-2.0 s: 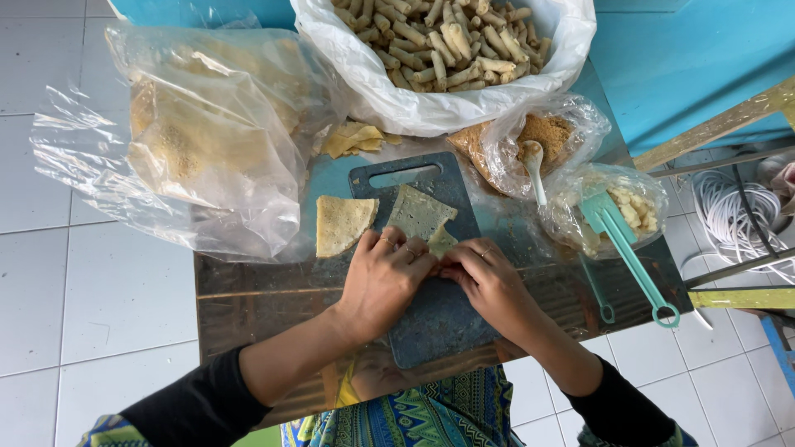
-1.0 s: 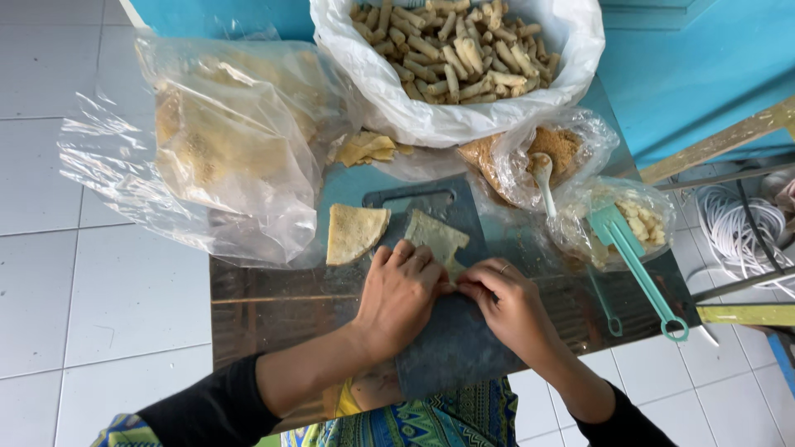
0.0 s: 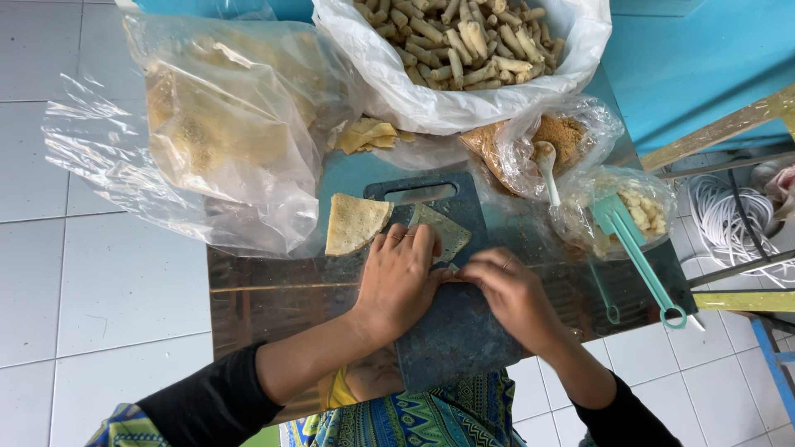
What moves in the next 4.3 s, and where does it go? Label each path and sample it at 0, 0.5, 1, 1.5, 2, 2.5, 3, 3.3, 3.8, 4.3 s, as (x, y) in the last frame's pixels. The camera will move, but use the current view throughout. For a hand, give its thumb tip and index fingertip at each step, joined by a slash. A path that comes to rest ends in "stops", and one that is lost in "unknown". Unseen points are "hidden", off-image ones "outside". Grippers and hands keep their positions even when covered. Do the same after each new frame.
small white plastic spoon: (547, 170) (547, 170) (549, 162) (552, 153) (570, 147) (524, 208) (472, 254) (475, 265) (467, 257) (558, 168)
small rolled pastry wrapper: (450, 271) (460, 258) (550, 135) hidden hidden hidden hidden hidden hidden hidden
thin pastry wrapper with filling: (441, 231) (441, 231) (441, 236) (456, 240) (509, 256) (461, 260) stops
left hand: (447, 274)/(431, 251) (415, 241)/(398, 219) (421, 240)/(406, 233) (426, 231)/(413, 218) (477, 242)/(468, 225) (440, 276)/(428, 239) (434, 274)/(426, 237) (434, 275)/(426, 235) (433, 275)/(426, 236) (434, 270)/(432, 239)
right hand: (472, 277)/(468, 264) (477, 273)/(463, 248) (547, 136)/(560, 133) (560, 165)/(565, 154) (589, 151)/(583, 144) (553, 217)/(546, 207) (506, 268)/(504, 254) (504, 279)/(503, 272) (500, 278)/(499, 269) (578, 181)/(584, 165)

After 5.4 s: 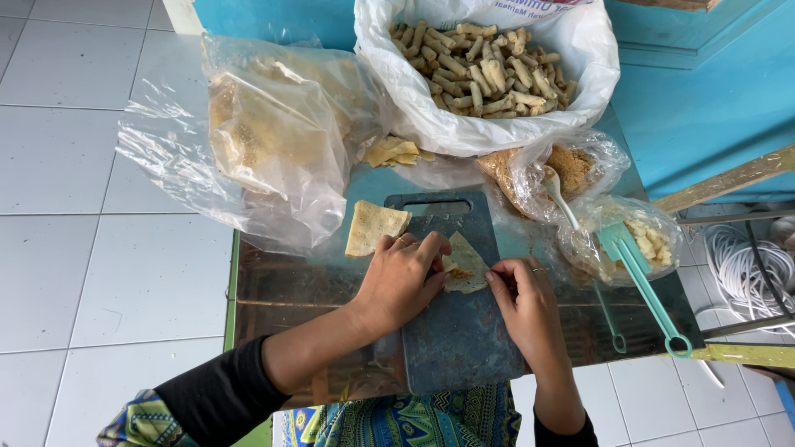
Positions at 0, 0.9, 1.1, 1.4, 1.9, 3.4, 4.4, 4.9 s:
right hand: (487, 276)/(498, 271) (487, 280)/(495, 260) (488, 280)/(496, 260) (495, 277)/(501, 257) (494, 275)/(497, 256) (488, 279)/(489, 259) (470, 282)/(466, 270) (454, 286)/(455, 269)

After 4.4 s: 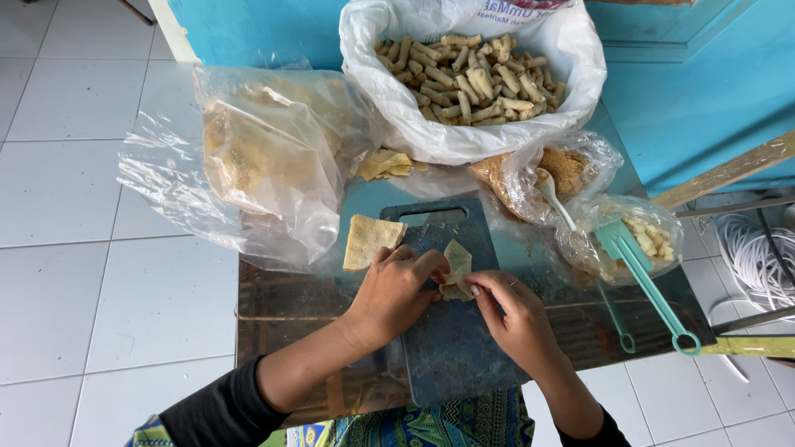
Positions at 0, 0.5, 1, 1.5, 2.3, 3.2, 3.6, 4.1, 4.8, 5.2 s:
thin pastry wrapper with filling: (456, 272) (454, 265) (453, 262) (453, 258) (449, 257) (459, 235) (605, 98) hidden hidden hidden
stack of wedge-shaped pastry wrappers: (370, 240) (370, 240) (370, 240) (370, 240) (370, 240) (382, 229) (388, 249) (426, 245) (437, 217) (431, 226)
left hand: (437, 295)/(442, 269) (441, 279)/(445, 256) (441, 280)/(442, 271) (439, 274)/(438, 266) (444, 262)/(432, 242) (371, 241)/(377, 192) (389, 235)/(374, 198) (411, 221)/(396, 189) (420, 235)/(406, 189) (424, 233)/(397, 211)
right hand: (475, 290)/(471, 278) (460, 295)/(459, 278) (460, 281)/(467, 269) (459, 274)/(459, 265) (457, 268)/(460, 258) (458, 247)/(451, 216) (613, 111)/(626, 110) (439, 237)/(432, 209) (437, 246)/(445, 225) (437, 243)/(438, 233)

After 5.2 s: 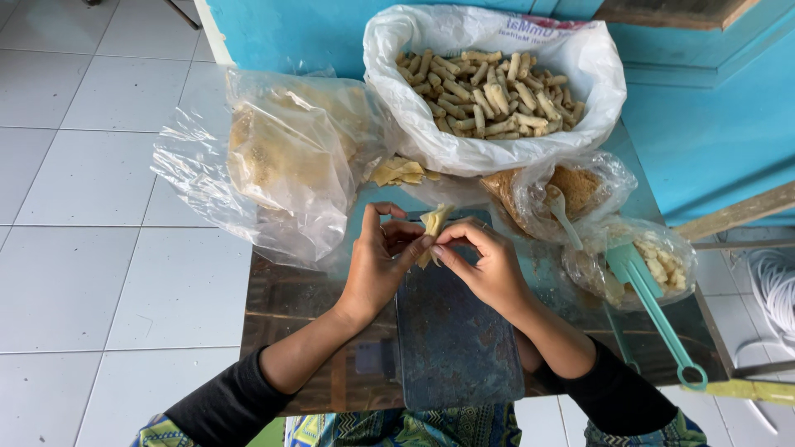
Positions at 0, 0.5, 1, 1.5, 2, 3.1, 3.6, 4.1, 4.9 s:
stack of wedge-shaped pastry wrappers: (431, 233) (431, 233) (433, 232) (430, 233) (414, 236) (409, 240) (429, 241) (428, 247) (402, 248)
thin wedge-shaped pastry wrapper: hidden hidden hidden hidden (444, 231) (444, 250) (452, 242) stops
left hand: (426, 240)/(401, 217) (424, 240)/(405, 220) (425, 242)/(403, 214) (425, 242)/(406, 216) (405, 236)/(383, 230) (398, 235)/(379, 222) (429, 254)/(405, 235) (418, 246)/(388, 233) (393, 242)/(362, 225)
right hand: (437, 251)/(439, 242) (445, 245)/(443, 237) (439, 251)/(442, 232) (439, 249)/(439, 234) (444, 241)/(443, 234) (454, 262)/(462, 253) (449, 250)/(444, 243) (447, 253)/(443, 245) (455, 264)/(461, 258)

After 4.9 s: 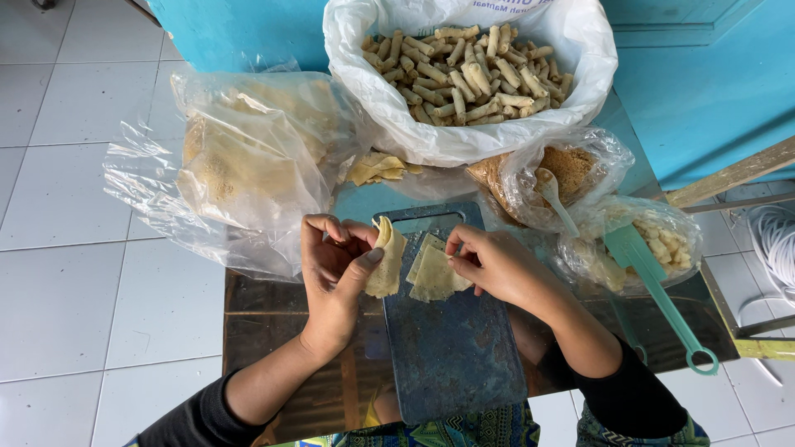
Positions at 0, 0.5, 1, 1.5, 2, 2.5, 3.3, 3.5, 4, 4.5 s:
stack of wedge-shaped pastry wrappers: (386, 258) (400, 246) (418, 252) (381, 256) (372, 247) (380, 247) (426, 262) (428, 265) (423, 259) (376, 255)
thin wedge-shaped pastry wrapper: hidden hidden hidden (414, 293) (423, 310) (428, 288) (438, 292) stops
left hand: (377, 252)/(341, 236) (395, 245)/(365, 235) (417, 264)/(392, 248) (364, 244)/(338, 238) (363, 244)/(337, 239) (372, 245)/(348, 236) (420, 268)/(401, 247) (423, 273)/(410, 247) (422, 270)/(393, 245) (347, 259)/(320, 237)
right hand: (449, 263)/(455, 257) (440, 254)/(442, 242) (433, 265)/(431, 251) (455, 290)/(452, 290) (448, 294)/(444, 284) (451, 283)/(453, 258) (444, 263)/(438, 252) (438, 273)/(435, 258) (441, 270)/(435, 258) (478, 240)/(477, 231)

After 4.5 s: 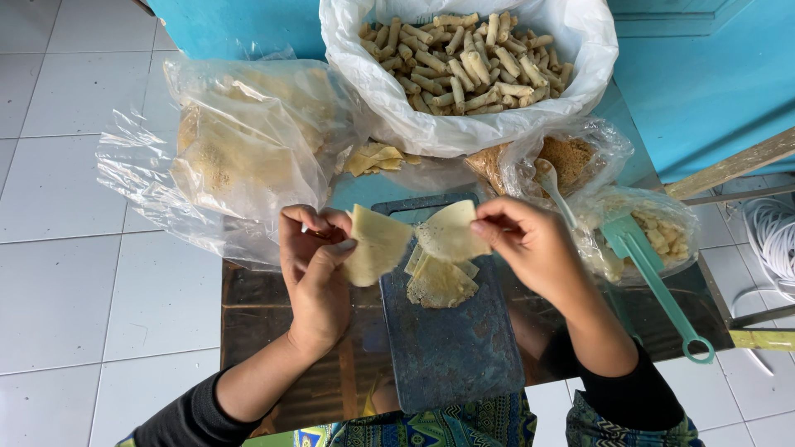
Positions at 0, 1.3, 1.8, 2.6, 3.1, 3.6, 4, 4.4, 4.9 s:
stack of wedge-shaped pastry wrappers: (375, 245) (399, 241) (420, 249) (415, 241) (410, 237) (385, 236) (378, 237) (381, 244) (399, 254)
thin wedge-shaped pastry wrapper: (452, 232) (441, 294) (434, 291) stops
thin wedge-shaped pastry wrapper: hidden hidden hidden hidden (462, 215) (490, 228) (431, 314) (444, 310) (437, 313)
left hand: (345, 249)/(319, 227) (393, 237)/(373, 225) (425, 265)/(399, 251) (419, 260)/(388, 247) (389, 243)/(371, 241) (371, 234)/(353, 235) (372, 237)/(352, 235) (379, 241)/(357, 241) (402, 260)/(378, 253)
right hand: (478, 230)/(477, 221) (452, 282)/(459, 273) (441, 262)/(433, 250) (440, 261)/(434, 248) (492, 206)/(487, 203) (509, 219)/(501, 214) (452, 305)/(449, 283) (464, 295)/(468, 273) (463, 303)/(458, 290)

